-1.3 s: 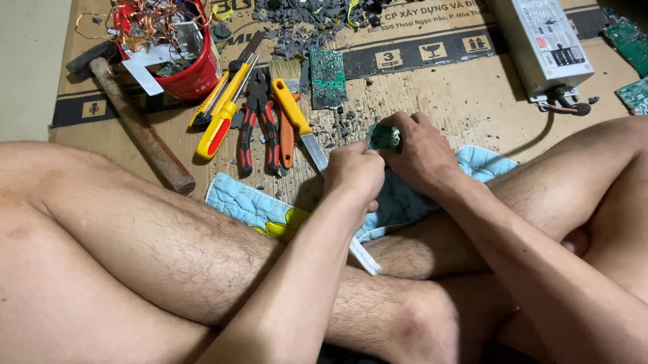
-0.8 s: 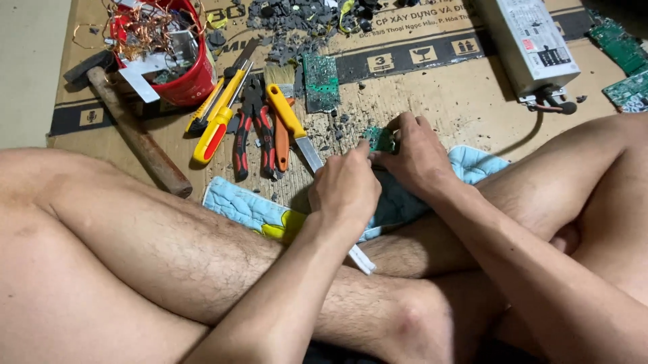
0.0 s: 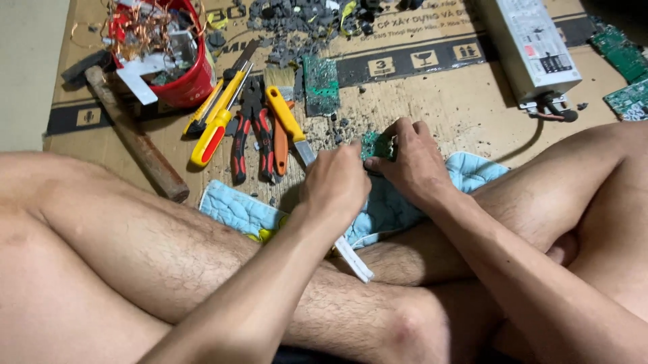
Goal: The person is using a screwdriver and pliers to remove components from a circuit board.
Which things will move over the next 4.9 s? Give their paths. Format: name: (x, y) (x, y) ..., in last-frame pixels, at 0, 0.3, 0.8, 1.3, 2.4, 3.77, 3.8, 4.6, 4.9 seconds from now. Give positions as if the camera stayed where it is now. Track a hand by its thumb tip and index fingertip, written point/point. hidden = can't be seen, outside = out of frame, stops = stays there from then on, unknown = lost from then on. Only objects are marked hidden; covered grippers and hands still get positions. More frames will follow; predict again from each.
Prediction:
small green circuit board: (379, 147) (378, 148) (377, 147) (376, 149) (377, 148) (378, 147) (376, 147) (361, 145) (361, 146)
thin screwdriver: hidden hidden hidden hidden (367, 173) hidden hidden (349, 160) (349, 159)
left hand: (364, 176)/(363, 154) (359, 196)/(360, 176) (355, 196)/(359, 168) (367, 194)/(368, 174) (367, 181)/(372, 172) (366, 180)/(368, 165) (364, 182)/(367, 165) (341, 184)/(343, 170) (344, 183)/(347, 170)
right hand: (368, 165)/(388, 137) (369, 168)/(387, 135) (370, 170)/(384, 131) (373, 173)/(385, 137) (370, 174)/(386, 134) (372, 174)/(387, 135) (372, 174)/(386, 135) (368, 162)/(374, 134) (363, 167)/(373, 136)

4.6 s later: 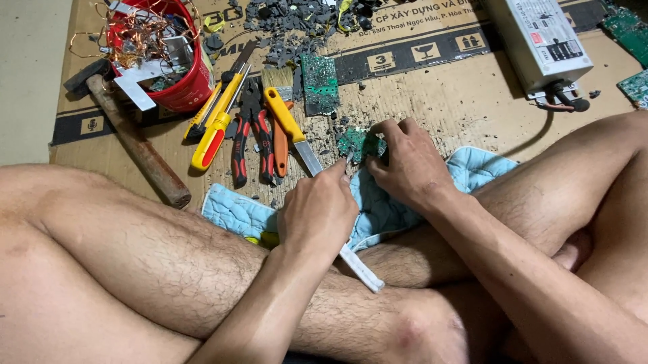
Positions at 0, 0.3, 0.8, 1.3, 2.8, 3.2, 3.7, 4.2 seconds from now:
thin screwdriver: (347, 160) (348, 159) (350, 162) hidden (344, 160) (346, 159) (344, 157) (336, 151)
left hand: (340, 184)/(343, 170) (343, 184)/(346, 170) (352, 189)/(352, 173) (344, 198)/(350, 170) (340, 183)/(343, 167) (342, 186)/(346, 168) (336, 189)/(343, 166) (336, 170)/(333, 149)

